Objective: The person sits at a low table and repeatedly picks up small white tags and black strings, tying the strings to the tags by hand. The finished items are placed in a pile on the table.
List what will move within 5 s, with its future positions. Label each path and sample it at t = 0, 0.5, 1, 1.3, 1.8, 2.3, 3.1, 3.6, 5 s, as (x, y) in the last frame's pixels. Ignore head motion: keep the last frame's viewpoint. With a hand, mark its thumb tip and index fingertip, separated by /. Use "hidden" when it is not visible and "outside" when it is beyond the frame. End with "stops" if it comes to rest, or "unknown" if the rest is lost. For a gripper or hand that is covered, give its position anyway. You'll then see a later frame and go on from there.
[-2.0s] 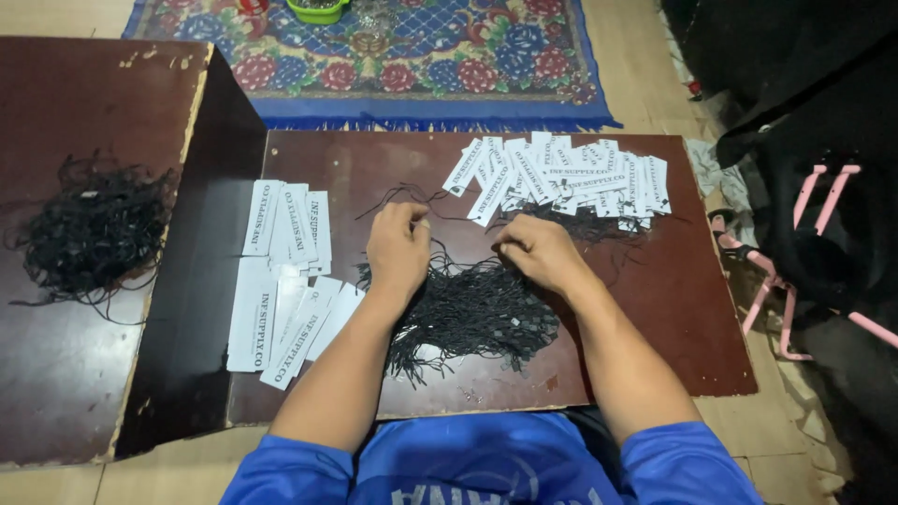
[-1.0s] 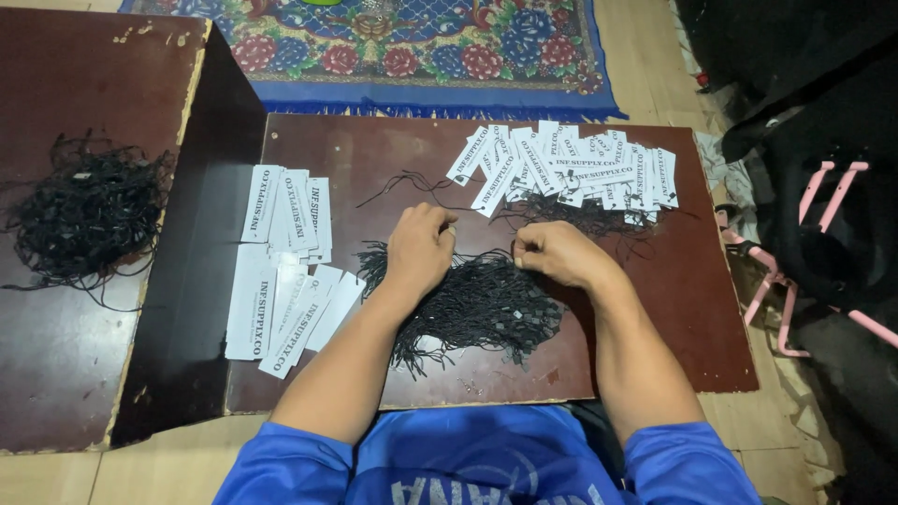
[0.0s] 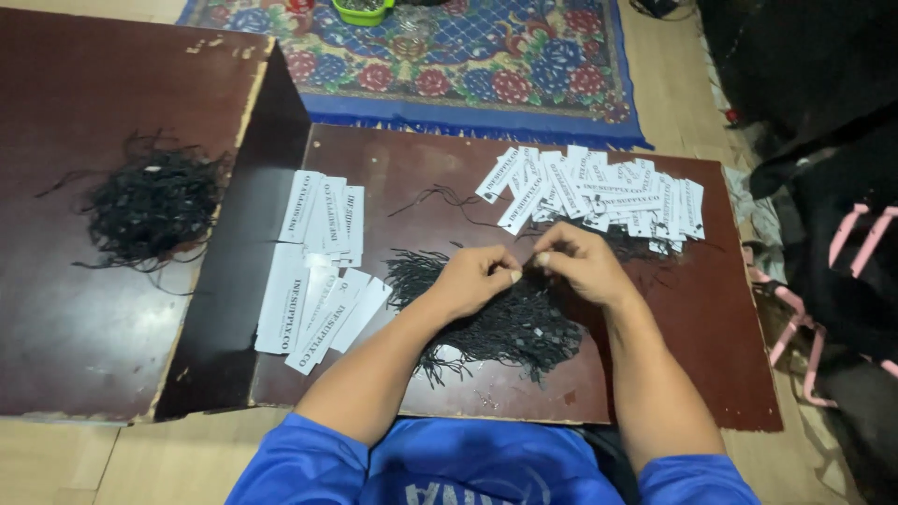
black string: (528, 265) (525, 269) (521, 269) (525, 253) (516, 268) (514, 257) (509, 269) (507, 263) (500, 271)
left hand: (514, 278)/(518, 272) (520, 283)/(519, 270) (518, 283)/(519, 271) (499, 254)/(502, 256) (517, 269)/(509, 266) (502, 253)/(498, 252) (486, 241)/(489, 234) (501, 260)/(507, 243) (485, 231)/(487, 227)
right hand: (540, 258)/(536, 248) (529, 260)/(530, 249) (523, 261)/(524, 250) (551, 255)/(543, 248) (511, 286)/(502, 255) (534, 255)/(526, 268) (534, 263)/(530, 262) (507, 269)/(508, 254) (511, 259)/(512, 263)

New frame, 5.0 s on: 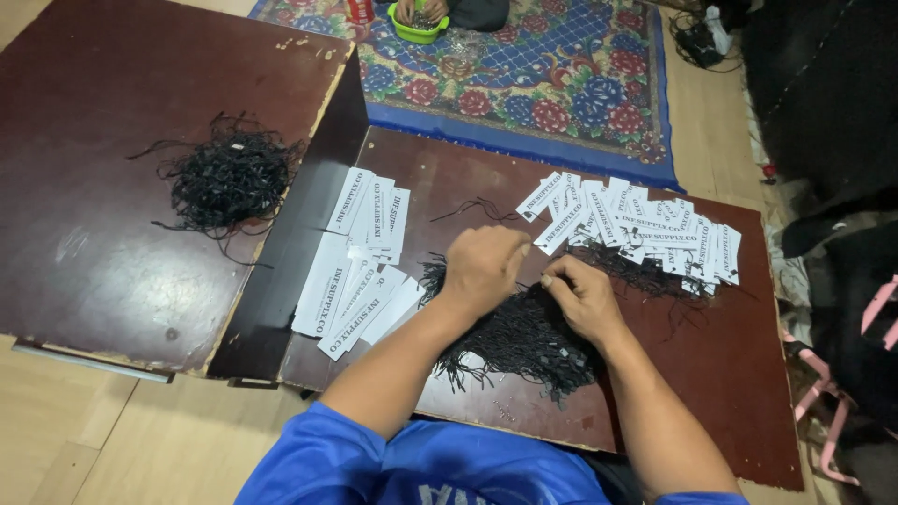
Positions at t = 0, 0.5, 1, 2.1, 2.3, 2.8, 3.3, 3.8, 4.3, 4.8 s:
black string: (533, 286) (528, 285) (531, 286) (531, 284) (529, 285) (527, 284) (526, 285) (526, 286) (528, 284) (548, 270)
white printed tag: hidden hidden hidden (436, 196) (458, 198) (382, 178) (364, 202) (376, 190) (495, 232) (534, 266)
white printed tag: hidden hidden hidden (428, 192) (447, 194) (366, 187) (370, 205) (387, 211) stops
left hand: (526, 245)/(528, 242) (427, 275)/(405, 233) (402, 252)/(386, 222) (433, 221)/(432, 210) (465, 217)/(457, 220) (371, 192)/(365, 192) (366, 207)/(362, 212) (366, 204)/(366, 201) (488, 248)/(488, 237) (520, 265)/(521, 263)

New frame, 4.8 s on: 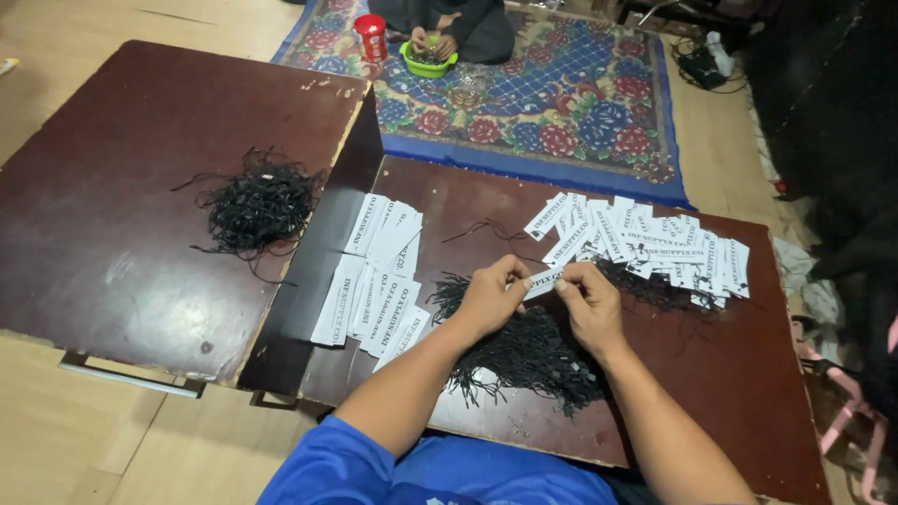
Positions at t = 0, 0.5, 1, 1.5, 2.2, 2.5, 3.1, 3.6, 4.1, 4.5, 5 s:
black string: (556, 288) (551, 290) (546, 291) (553, 284) (554, 289) (562, 289) (540, 309) (539, 298) stops
white printed tag: (542, 283) (534, 304) (528, 305) (526, 297) (533, 293) (537, 271) (521, 273) (515, 275) (526, 294) (532, 307) (531, 309)
left hand: (528, 283)/(528, 281) (538, 296)/(546, 282) (537, 288)/(546, 278) (530, 281)/(542, 269) (531, 278)/(542, 277) (532, 286)/(537, 267) (521, 263)/(515, 238) (516, 259)/(515, 243) (533, 283)/(537, 263) (543, 298)/(550, 276) (544, 302)/(550, 280)
right hand: (559, 280)/(558, 282) (554, 285)/(555, 289) (549, 287)/(549, 292) (557, 284)/(557, 286) (556, 288)/(556, 290) (567, 280)/(566, 280) (543, 302)/(542, 303) (556, 288)/(553, 287) (544, 290)/(541, 291) (550, 289)/(549, 292) (552, 289)/(551, 293)

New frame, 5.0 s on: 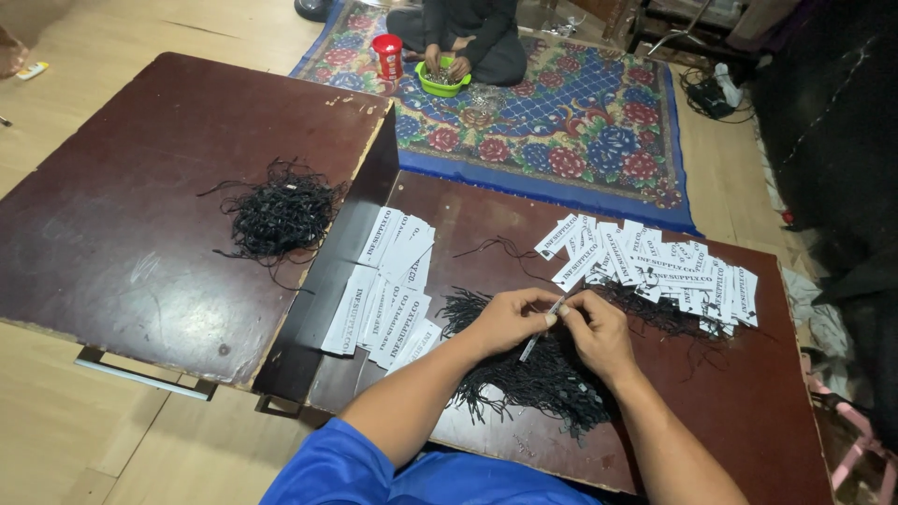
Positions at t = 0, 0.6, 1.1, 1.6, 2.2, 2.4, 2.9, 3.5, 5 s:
white printed tag: (542, 327) (541, 327) (541, 337) (538, 339) (538, 339) (537, 340) (534, 344) stops
left hand: (554, 321)/(561, 299) (554, 322)/(560, 301) (548, 311)/(559, 304) (552, 311)/(559, 304) (550, 309)/(554, 306) (552, 312)/(556, 305) (547, 310)/(551, 311) (547, 312)/(545, 313) (546, 313)/(545, 316)

